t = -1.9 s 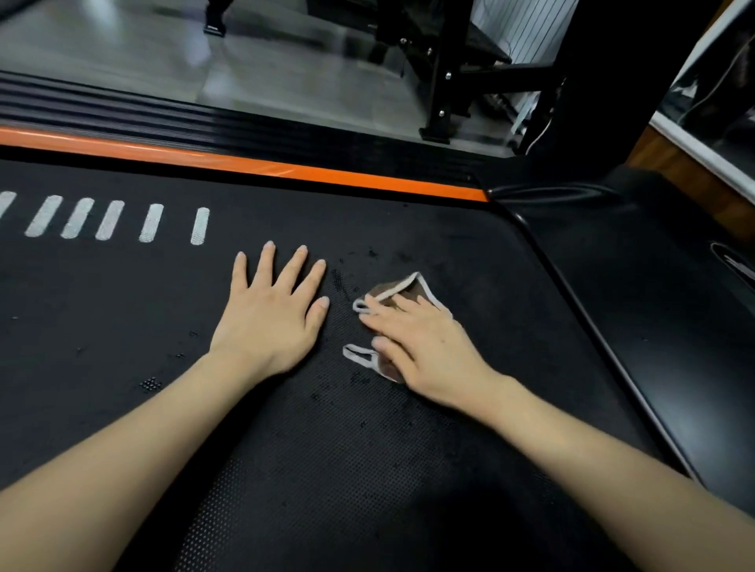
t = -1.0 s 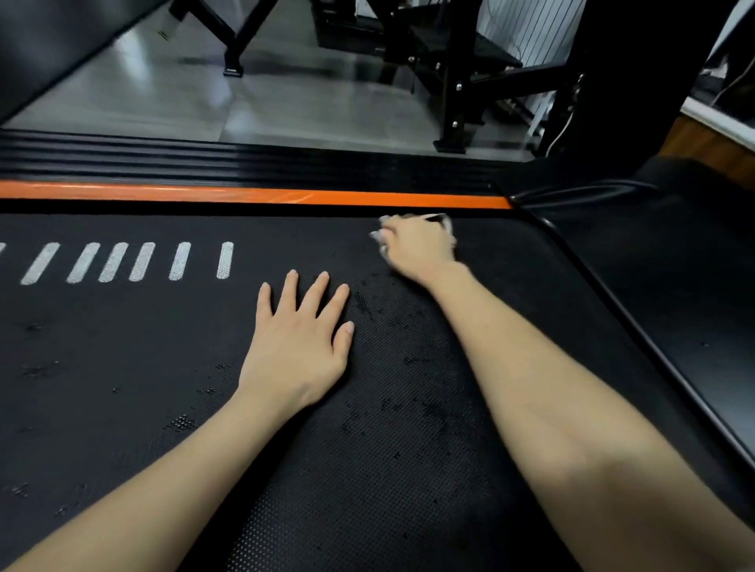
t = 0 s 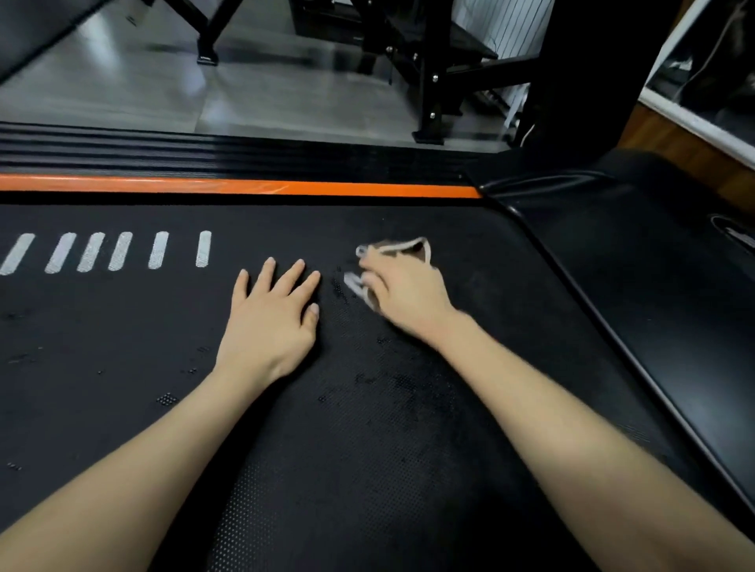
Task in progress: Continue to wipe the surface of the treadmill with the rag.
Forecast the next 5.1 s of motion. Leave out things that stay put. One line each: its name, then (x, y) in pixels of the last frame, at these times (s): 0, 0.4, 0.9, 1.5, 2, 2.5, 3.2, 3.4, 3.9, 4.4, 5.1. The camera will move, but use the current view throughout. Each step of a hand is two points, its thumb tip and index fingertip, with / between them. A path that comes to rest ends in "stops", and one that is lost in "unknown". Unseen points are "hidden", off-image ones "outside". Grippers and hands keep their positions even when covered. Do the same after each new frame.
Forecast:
brown rag with white trim: (392, 271) (432, 315) (411, 439) outside outside (415, 565) (390, 405) (382, 413) (333, 379) (320, 331) (340, 304)
left hand: (315, 297)/(316, 264) (313, 301)/(317, 269) (237, 530)/(249, 426) (236, 530)/(239, 445) (233, 530)/(241, 444) (229, 555)/(240, 449) (222, 423)/(220, 363) (238, 400)/(234, 353) (232, 396)/(230, 363) (206, 347)/(205, 330) (207, 331)/(209, 293)
right hand: (371, 268)/(362, 258) (411, 303)/(401, 284) (381, 442)/(372, 415) outside outside/(461, 568) outside/(369, 532) (340, 416)/(355, 374) (315, 477)/(348, 384) (286, 403)/(300, 384) (283, 339)/(292, 336) (318, 300)/(306, 284)

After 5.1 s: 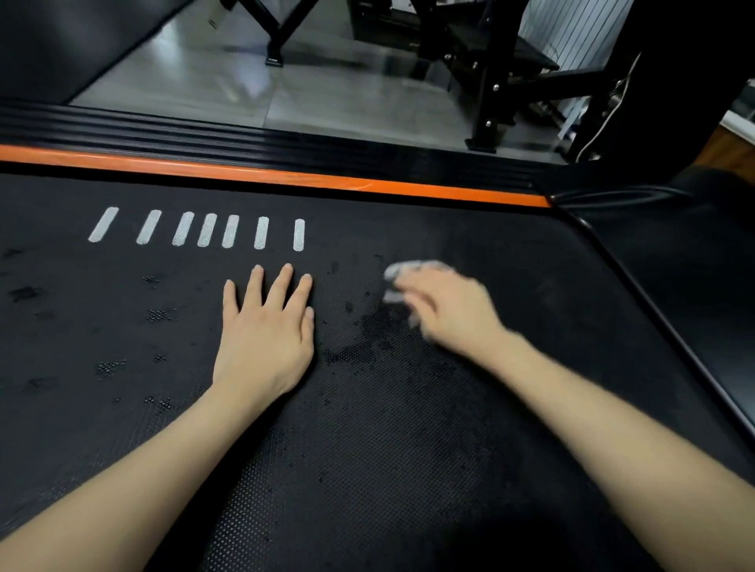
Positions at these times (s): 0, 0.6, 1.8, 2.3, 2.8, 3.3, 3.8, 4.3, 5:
brown rag with white trim: (422, 295) (446, 250) (391, 218) (419, 253) (395, 442) (371, 317) outside outside (440, 521)
left hand: (311, 307)/(304, 274) (311, 307)/(304, 274) (311, 304)/(306, 275) (317, 307)/(309, 268) (310, 303)/(305, 267) (242, 441)/(241, 385) (235, 455)/(233, 392) (235, 497)/(234, 420) (233, 519)/(239, 424)
right hand: (404, 288)/(390, 274) (430, 242)/(423, 232) (366, 213)/(364, 213) (381, 244)/(389, 223) (374, 485)/(355, 437) (320, 335)/(336, 309) outside outside outside/(408, 434)

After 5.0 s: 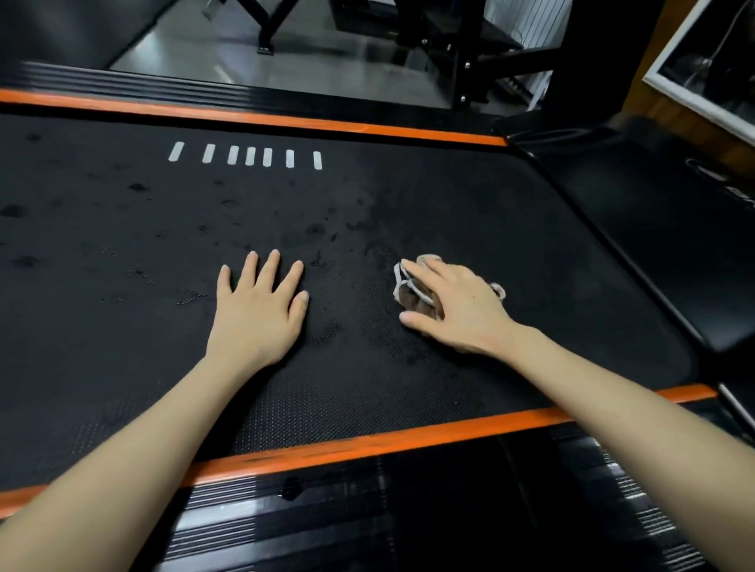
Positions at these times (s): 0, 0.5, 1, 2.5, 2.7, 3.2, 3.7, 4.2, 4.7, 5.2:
brown rag with white trim: (427, 292) (431, 324) (413, 320) (382, 276) (380, 291) (350, 258) (341, 196) (358, 165) (368, 161) (331, 171)
left hand: (305, 289)/(296, 258) (305, 290)/(296, 259) (306, 290)/(296, 259) (278, 239)/(278, 216) (289, 221)/(284, 201) (289, 221)/(286, 205) stops
right hand: (398, 312)/(405, 255) (425, 365)/(413, 278) (390, 340)/(383, 303) (356, 306)/(363, 270) (369, 306)/(354, 286) (343, 271)/(328, 250) (331, 199)/(324, 191) (340, 160)/(337, 157) (357, 146)/(355, 142) (308, 175)/(315, 173)

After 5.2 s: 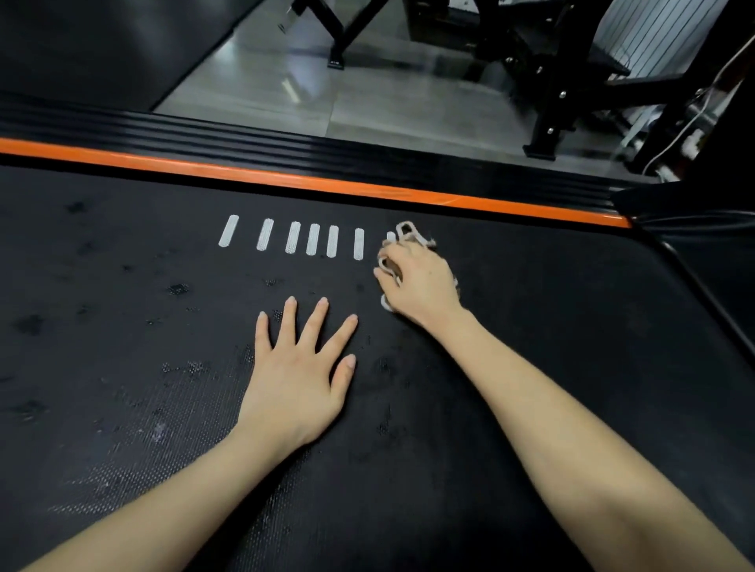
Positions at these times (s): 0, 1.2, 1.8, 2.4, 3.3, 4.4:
brown rag with white trim: (408, 267) (431, 403) outside outside (478, 350) (389, 289)
left hand: (349, 354)/(348, 319) (259, 472)/(264, 413) (243, 513)/(249, 439) (242, 521)/(250, 452) (306, 372)/(310, 328) (284, 331)/(283, 294)
right hand: (380, 272)/(387, 266) (398, 409)/(397, 392) outside/(350, 569) outside/(429, 553) (462, 350)/(457, 337) (371, 300)/(364, 288)

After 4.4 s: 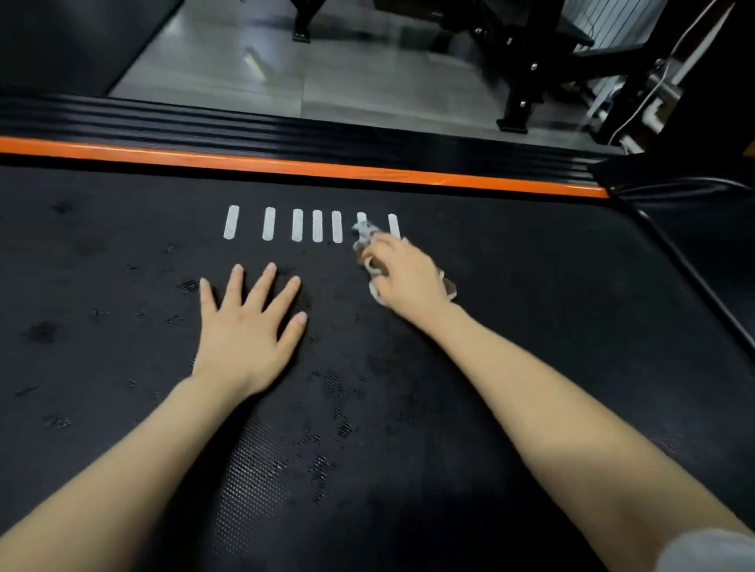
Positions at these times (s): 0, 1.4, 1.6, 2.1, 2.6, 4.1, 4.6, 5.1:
brown rag with white trim: (395, 267) (369, 289) (343, 288) (361, 248) (363, 279) outside outside (337, 431)
left hand: (303, 313)/(294, 279) (302, 311)/(293, 281) (300, 311)/(291, 282) (299, 307)/(293, 273) (298, 307)/(293, 269) (251, 459)/(253, 397) (249, 460)/(253, 398) (251, 407)/(248, 358)
right hand: (380, 278)/(371, 268) (337, 281)/(345, 240) (310, 321)/(308, 271) (335, 256)/(338, 240) (340, 290)/(339, 265) outside outside (322, 450)/(300, 428)

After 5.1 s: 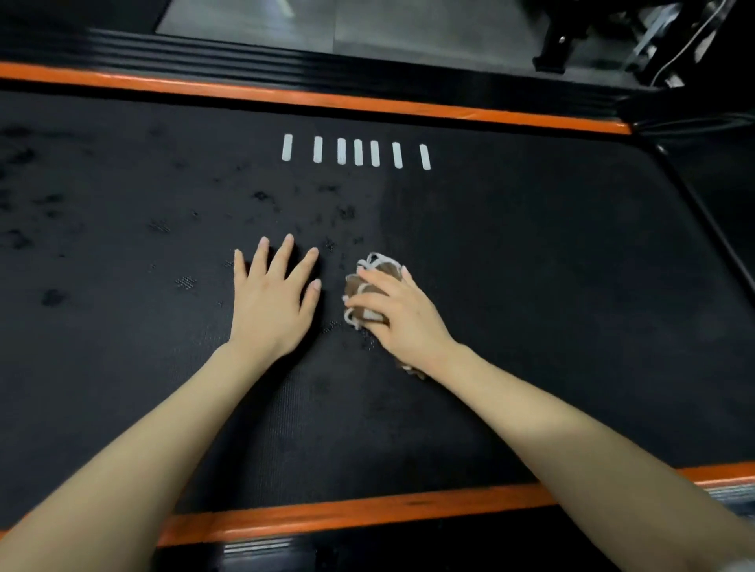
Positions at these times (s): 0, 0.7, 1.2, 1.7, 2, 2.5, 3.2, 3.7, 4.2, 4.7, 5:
brown rag with white trim: (377, 307) (367, 273) (366, 249) (372, 173) (423, 153) (361, 154) (346, 206) (398, 296) (376, 398) (323, 285) (324, 301)
left hand: (317, 280)/(309, 253) (320, 226)/(317, 198) (321, 225)/(317, 201) (307, 186)/(304, 164) (310, 187)/(306, 164) (310, 185)/(307, 162) (305, 186)/(304, 161) (287, 255)/(288, 227) (268, 302)/(272, 261) (231, 317)/(225, 278) (212, 310)/(208, 271)
right hand: (366, 320)/(350, 303) (357, 286)/(338, 272) (357, 256)/(339, 240) (355, 160)/(348, 147) (418, 128)/(418, 124) (353, 143)/(344, 134) (331, 196)/(323, 183) (392, 288)/(375, 266) (367, 411)/(339, 391) (290, 267)/(284, 250) (288, 288)/(281, 272)

